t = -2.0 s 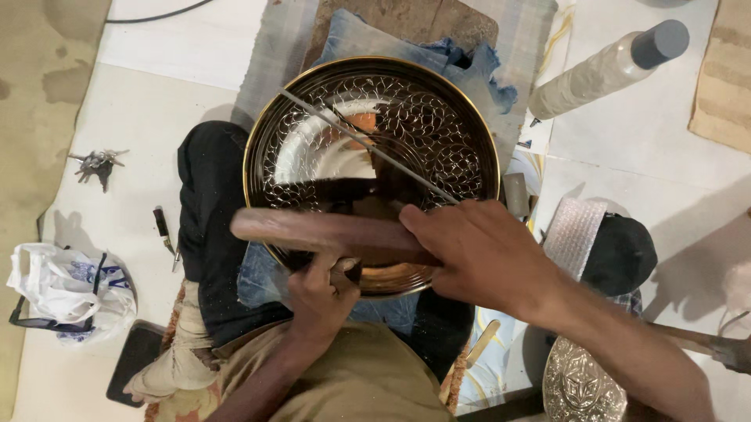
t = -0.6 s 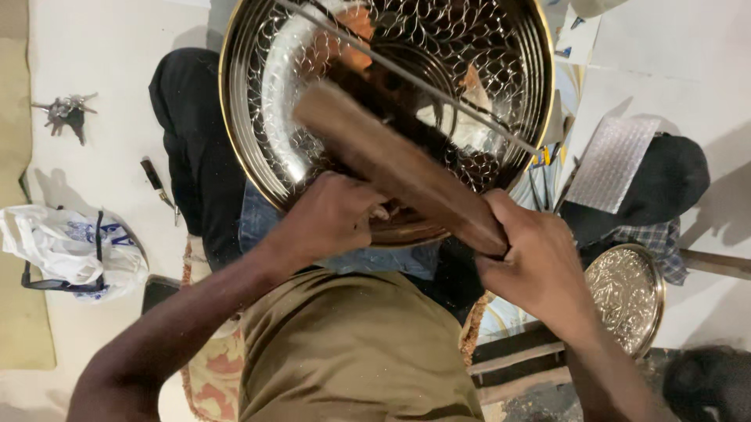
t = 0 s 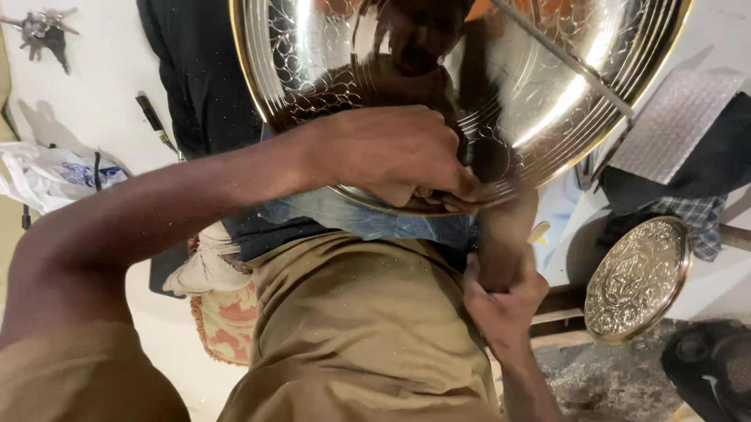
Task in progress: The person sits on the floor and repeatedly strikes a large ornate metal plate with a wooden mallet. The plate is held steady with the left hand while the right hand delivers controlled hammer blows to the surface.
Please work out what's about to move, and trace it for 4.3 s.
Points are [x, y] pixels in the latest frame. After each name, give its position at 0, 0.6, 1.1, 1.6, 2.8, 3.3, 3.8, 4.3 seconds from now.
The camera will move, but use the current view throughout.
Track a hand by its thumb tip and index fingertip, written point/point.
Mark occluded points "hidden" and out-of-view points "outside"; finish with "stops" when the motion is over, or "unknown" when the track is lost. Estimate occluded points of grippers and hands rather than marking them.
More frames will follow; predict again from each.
wooden mallet stick: [507, 229] [573, 212] [529, 178] [533, 191] [327, 123] [372, 47] [356, 82] [397, 139]
small metal chisel: [452, 199] [435, 165] hidden hidden [376, 195] [384, 153] [392, 169] [390, 191]
left hand: [422, 178]/[483, 199] [408, 164]/[479, 156] [404, 177]/[461, 165] [395, 182]/[437, 180] [363, 195]/[358, 173] [366, 167]/[375, 133] [376, 167]/[387, 151] [381, 179]/[385, 164]
right hand: [473, 258]/[496, 244] [465, 259]/[480, 265] [468, 256]/[493, 252] [500, 240]/[528, 227] [504, 215]/[505, 166] [496, 197]/[488, 153] [521, 199]/[508, 144] [509, 185]/[499, 100]

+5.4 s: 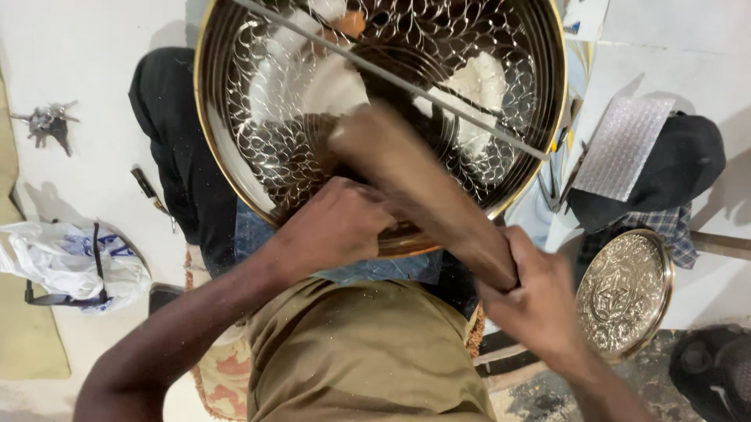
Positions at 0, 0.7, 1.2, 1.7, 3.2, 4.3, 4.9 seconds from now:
wooden mallet stick: [425, 196] [458, 227] [503, 197] [521, 178] [491, 212] [479, 195] [444, 197]
small metal chisel: hidden hidden [394, 162] [419, 119] hidden hidden hidden
left hand: [387, 232]/[414, 210] [383, 217]/[436, 233] [397, 175]/[415, 158] [410, 136]/[432, 107] [385, 202]/[412, 198] [380, 207]/[413, 197] [377, 212]/[423, 203]
right hand: [484, 284]/[491, 249] [443, 280]/[479, 257] [435, 254]/[460, 236] [446, 239]/[469, 226] [458, 258]/[478, 238] [448, 264]/[463, 247] [456, 267]/[468, 246]

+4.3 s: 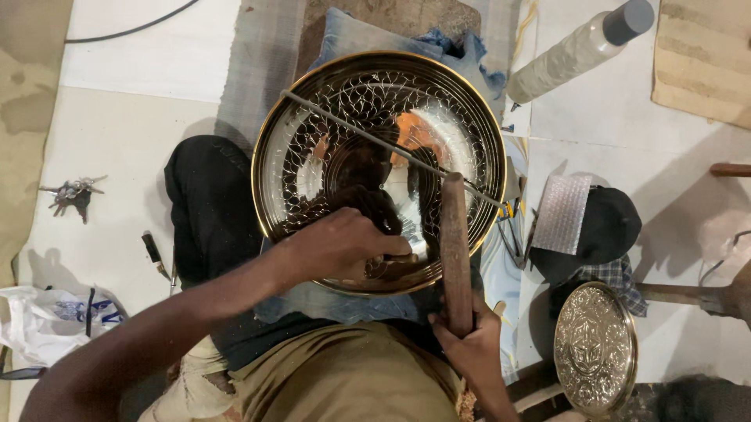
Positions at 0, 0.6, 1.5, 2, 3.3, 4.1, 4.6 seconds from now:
wooden mallet stick: [455, 254] [426, 257] [355, 202] [335, 211] [353, 184] [490, 267] [462, 276]
left hand: [375, 261]/[403, 251] [373, 265]/[411, 256] [356, 270]/[352, 237] [353, 264]/[349, 239] [350, 253]/[354, 234] [366, 248]/[415, 239] [373, 251]/[413, 258]
right hand: [435, 319]/[447, 302] [442, 321]/[451, 301] [456, 260]/[447, 216] [435, 252]/[428, 216] [439, 251]/[433, 213] [437, 324]/[459, 307] [426, 326]/[442, 316]

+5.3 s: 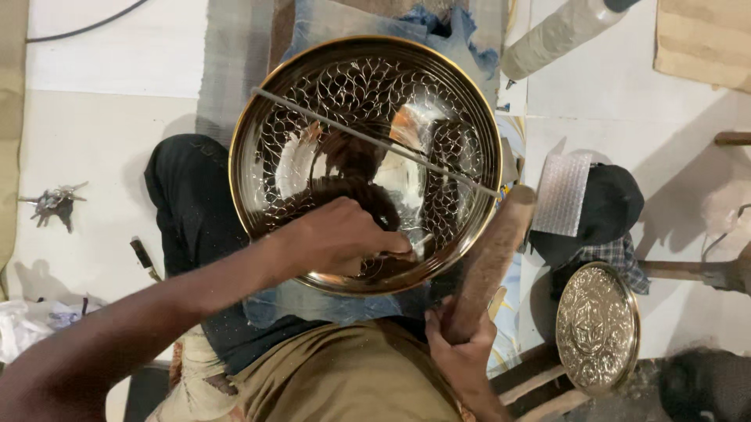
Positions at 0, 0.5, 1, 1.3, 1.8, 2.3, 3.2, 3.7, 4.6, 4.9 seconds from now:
wooden mallet stick: [489, 264] [386, 203] [343, 211] [338, 170] [363, 208] [452, 230] [450, 272] [435, 270] [367, 170] [332, 178]
small metal chisel: hidden hidden [347, 249] [362, 233] [366, 245] hidden hidden hidden [359, 230] [349, 227]
left hand: [358, 246]/[405, 244] [348, 256]/[365, 232] [341, 255]/[345, 233] [346, 257]/[358, 222] [351, 255]/[374, 226] [352, 259]/[395, 248] [366, 240]/[412, 248] [370, 251]/[413, 258] [343, 244]/[359, 214] [337, 246]/[340, 210]
right hand: [435, 306]/[455, 295] [459, 286]/[456, 239] [454, 257]/[445, 221] [431, 256]/[422, 219] [446, 279]/[441, 238] [441, 291]/[459, 273] [412, 327]/[431, 325] [420, 333]/[435, 319] [438, 263]/[451, 231] [440, 260]/[429, 213]

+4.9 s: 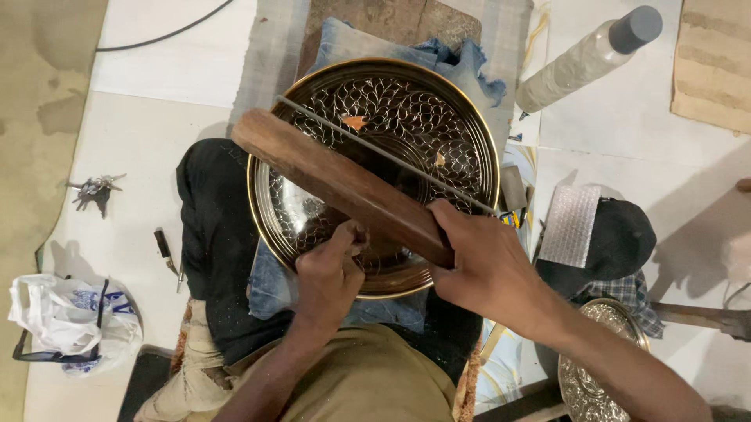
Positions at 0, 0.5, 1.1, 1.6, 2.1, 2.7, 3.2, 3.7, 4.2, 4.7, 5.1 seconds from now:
wooden mallet stick: [346, 188] [432, 246] [501, 309] [424, 238] [336, 189] [377, 225] [442, 272] [417, 284] [420, 220] [339, 224] [340, 205]
small metal chisel: [359, 238] [389, 244] hidden hidden [351, 245] hidden hidden [381, 270] [352, 249] [346, 267] [348, 257]
left hand: [346, 255]/[352, 221] [356, 257]/[384, 236] [365, 256]/[411, 258] [369, 268]/[393, 242] [342, 267]/[347, 231] [332, 270]/[362, 242] [335, 262]/[374, 243] [357, 257]/[400, 268] [341, 260]/[352, 236] [339, 273]/[347, 249] [330, 275]/[347, 247]
right hand: [441, 274]/[435, 228] [451, 327]/[464, 296] [441, 338]/[462, 332] [456, 321]/[463, 293] [435, 280]/[437, 239] [380, 306]/[395, 282] [419, 333]/[444, 328] [413, 349]/[431, 333] [426, 310]/[444, 286] [428, 278]/[417, 220] [450, 287]/[446, 247]

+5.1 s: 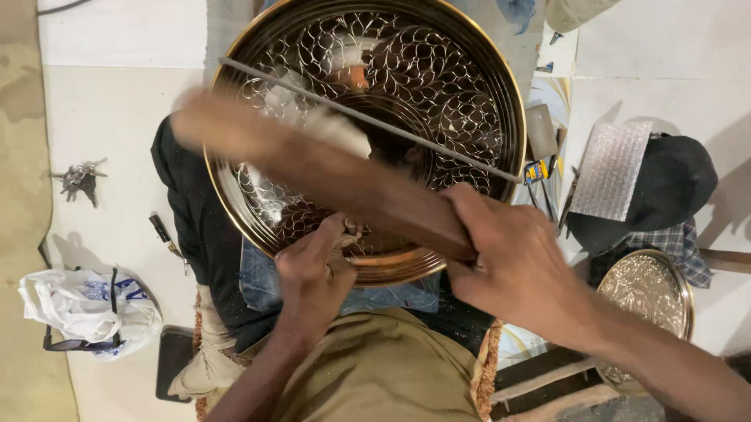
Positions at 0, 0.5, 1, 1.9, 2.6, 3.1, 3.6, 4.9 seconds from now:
wooden mallet stick: [329, 176] [464, 201] [429, 275] [483, 217] [339, 213] [295, 172] [320, 169] [483, 283]
small metal chisel: [349, 230] [388, 240] [393, 239] [400, 237] [343, 252] [339, 242] [353, 237] [346, 239]
left hand: [331, 250]/[346, 219] [348, 254]/[389, 224] [370, 245]/[383, 249] [350, 242]/[397, 224] [336, 261]/[344, 223] [327, 254]/[331, 228] [336, 261]/[348, 231] [347, 247]/[367, 230]
right hand: [465, 262]/[458, 216] [453, 283]/[478, 263] [434, 328]/[454, 312] [455, 288]/[475, 270] [481, 270]/[465, 240] [458, 267]/[441, 222] [445, 267]/[437, 225] [437, 334]/[455, 322]

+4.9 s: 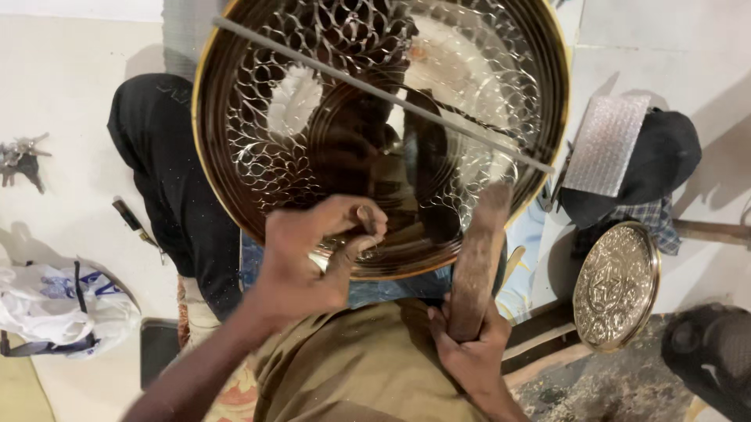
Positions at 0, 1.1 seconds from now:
wooden mallet stick: [480, 260] [293, 189]
small metal chisel: [354, 229] [328, 244]
left hand: [355, 236]/[380, 219] [325, 250]/[326, 226]
right hand: [435, 312]/[452, 300] [459, 255]/[441, 224]

